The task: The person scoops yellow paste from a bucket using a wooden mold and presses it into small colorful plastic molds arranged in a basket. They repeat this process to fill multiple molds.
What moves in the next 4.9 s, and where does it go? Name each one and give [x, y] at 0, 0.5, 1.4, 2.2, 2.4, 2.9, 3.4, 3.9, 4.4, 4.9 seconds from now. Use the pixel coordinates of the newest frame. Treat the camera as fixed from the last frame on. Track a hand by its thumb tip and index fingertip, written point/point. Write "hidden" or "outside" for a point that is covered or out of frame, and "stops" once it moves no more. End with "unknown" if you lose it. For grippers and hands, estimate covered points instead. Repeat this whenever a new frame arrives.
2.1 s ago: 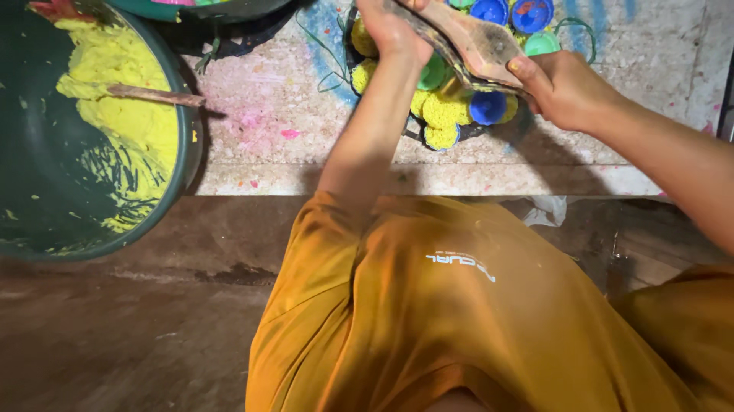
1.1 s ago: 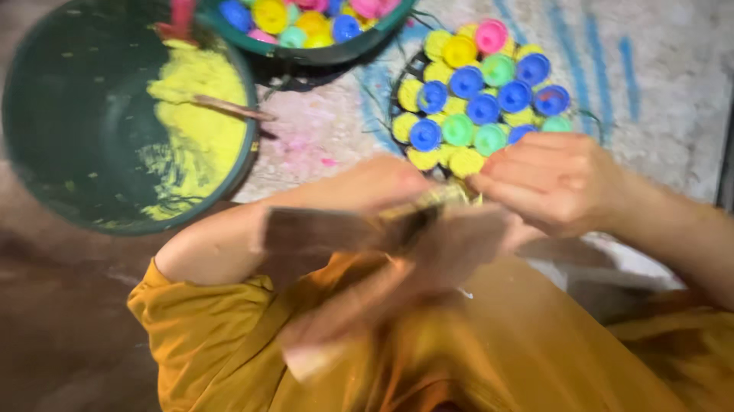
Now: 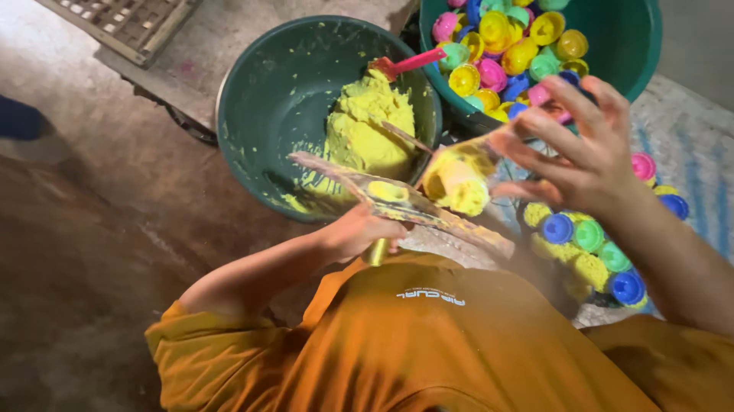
wooden press base with brass tube: [392, 200] [378, 182] [259, 214] [251, 198] [246, 196] [243, 202] [223, 163] [286, 163] [282, 170] [245, 141]
wooden press plunger: [461, 172] [448, 147] [288, 147] [243, 129] [238, 132] [233, 140] [217, 98] [317, 104] [312, 106] [250, 59]
wooden spatula stick: [399, 134] [399, 134] [399, 134] [383, 116] [357, 135] [358, 153] [386, 141] [442, 114] [424, 152] [327, 161]
left hand: [401, 233]/[407, 227] [394, 212]/[400, 198] [295, 219]/[292, 205] [280, 184]/[258, 171] [272, 179]/[246, 164] [264, 178]/[231, 166] [243, 155]/[219, 139] [318, 161]/[298, 115] [300, 169]/[278, 126] [271, 130]/[231, 97]
right hand: [513, 154]/[509, 150] [508, 187]/[474, 199] [526, 253]/[497, 228] [375, 117]/[375, 107] [373, 128]/[359, 124] [358, 164]/[350, 151] [396, 148]/[374, 138] [346, 151]/[332, 142] [337, 175]/[327, 164] [328, 177]/[305, 146]

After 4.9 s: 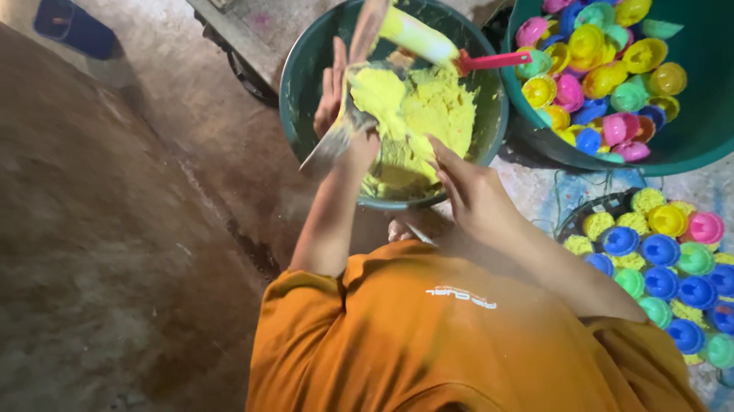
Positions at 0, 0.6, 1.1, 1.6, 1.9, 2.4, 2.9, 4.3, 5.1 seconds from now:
wooden press base with brass tube: [358, 109] [359, 107] [380, 138] [383, 163] [392, 169] [397, 169] [391, 142] [329, 118] [297, 92]
wooden press plunger: [392, 25] [394, 31] [436, 79] [452, 110] [449, 121] [453, 114] [444, 84] [401, 74] [293, 8]
wooden spatula stick: [419, 149] [451, 147] [529, 136] [489, 154] [541, 178] [539, 186] [529, 164] [502, 33] [420, 110]
left hand: [385, 104]/[361, 60] [380, 99]/[347, 46] [400, 153]/[400, 106] [410, 167]/[409, 124] [410, 171]/[418, 127] [415, 166]/[420, 119] [411, 152]/[406, 106] [348, 133]/[355, 100] [341, 107]/[333, 89]
right hand: [446, 170]/[432, 132] [478, 169]/[462, 140] [438, 148]/[432, 131] [533, 176]/[518, 164] [481, 219]/[479, 196] [476, 215]/[463, 180] [455, 165]/[448, 148] [539, 59]/[517, 25] [447, 131]/[437, 113]

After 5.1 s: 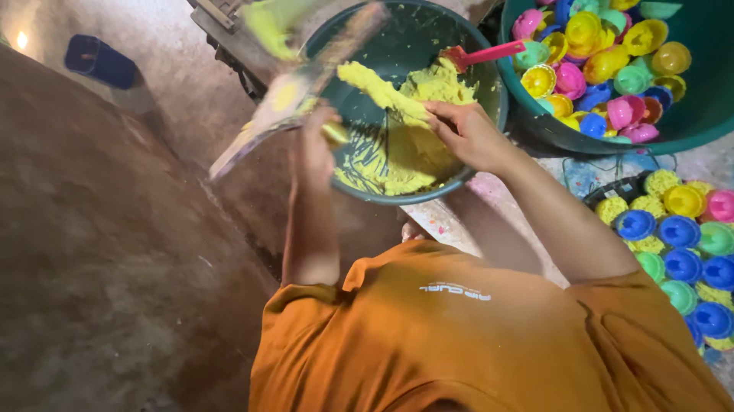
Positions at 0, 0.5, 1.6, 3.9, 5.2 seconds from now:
wooden press base with brass tube: [287, 101] [519, 234] [726, 381] [710, 292] outside
wooden press plunger: [275, 23] [616, 212] outside outside outside
wooden spatula stick: [411, 109] [441, 160] stops
left hand: [329, 111]/[320, 95] [527, 271]/[553, 234] outside [695, 214]/[721, 248] [727, 216]/[725, 235]
right hand: [433, 126]/[422, 109] [715, 210]/[641, 133] outside outside outside

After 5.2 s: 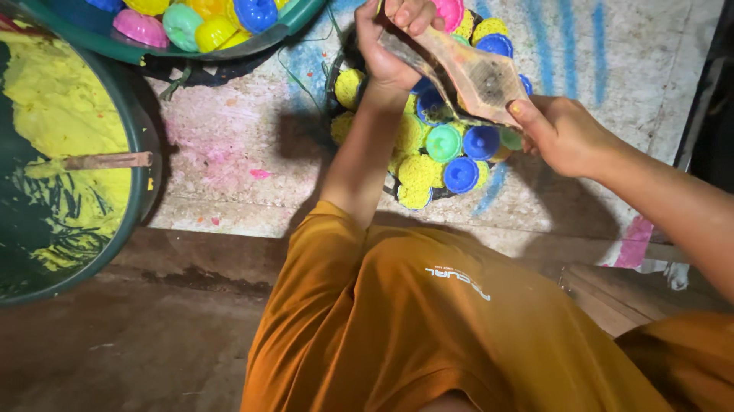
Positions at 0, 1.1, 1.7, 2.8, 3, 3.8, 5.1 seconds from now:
wooden press base with brass tube: [442, 86] [441, 74] [465, 52] outside outside outside outside
wooden press plunger: [482, 80] [473, 57] [500, 37] outside outside outside outside
left hand: outside/[387, 20] outside [410, 30]/[430, 36] outside outside [48, 358]/[62, 327] outside
right hand: [514, 106]/[517, 133] [511, 83]/[515, 119] [527, 77]/[511, 107] outside outside outside [159, 164]/[108, 134]

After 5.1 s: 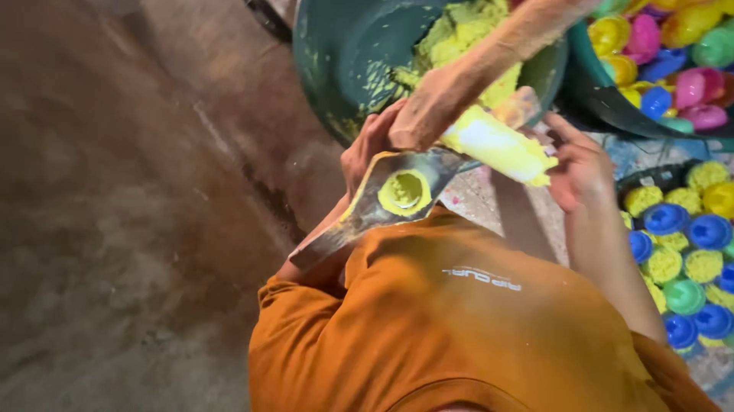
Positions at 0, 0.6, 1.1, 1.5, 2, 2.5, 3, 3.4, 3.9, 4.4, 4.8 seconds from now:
wooden press base with brass tube: [399, 195] [364, 140] [378, 135] [353, 108] [399, 142] [403, 135] [404, 99] [348, 74] [367, 62] [397, 70] [595, 278]
wooden press plunger: [464, 114] [394, 57] [400, 58] [372, 26] [456, 84] [459, 71] [459, 27] outside outside outside outside
wooden spatula stick: hidden [491, 88] [483, 123] [503, 140] [570, 133] [453, 142] [464, 103] [465, 60] [441, 70] [484, 127] [484, 127]
left hand: [414, 139]/[392, 102] [396, 103]/[371, 70] [390, 104]/[365, 79] [373, 87]/[352, 46] [431, 138]/[428, 94] [426, 131]/[416, 72] [424, 104]/[415, 40] [373, 65]/[343, 20] [377, 40]/outside [432, 108]/[442, 90] [620, 313]/[643, 291]
right hand: [553, 159]/[542, 117] [499, 99]/[495, 87] [503, 143]/[483, 121] [557, 155]/[530, 139] [503, 155]/[472, 124] [499, 171]/[472, 120] [524, 136]/[510, 107] [528, 119]/[506, 70] [481, 122]/[468, 87] [557, 115]/[580, 43] outside

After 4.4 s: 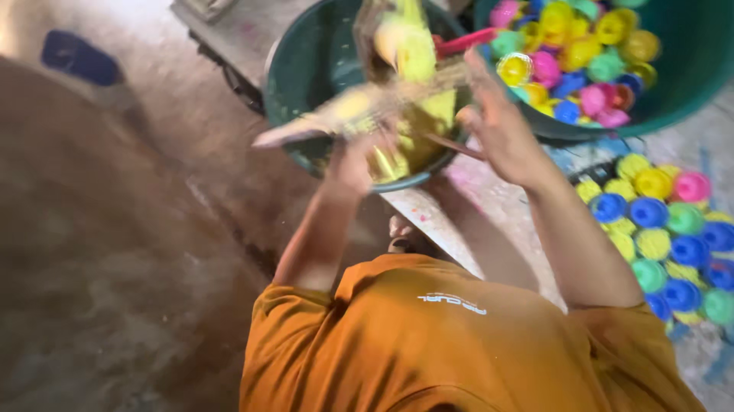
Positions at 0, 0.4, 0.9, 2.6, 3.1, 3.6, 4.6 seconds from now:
wooden press base with brass tube: [350, 112] [546, 257] [713, 316] [666, 279] [677, 275] [662, 267] outside
wooden press plunger: [392, 37] outside outside [715, 293] [726, 286] [709, 285] outside
left hand: [384, 138]/[390, 123] [575, 285]/[590, 262] [720, 378]/outside [658, 191]/[684, 209] [664, 191]/[694, 211] [639, 186]/[664, 217] outside
right hand: [472, 122]/[475, 68] outside outside outside/[689, 354] outside/[693, 348] outside/[706, 343] outside

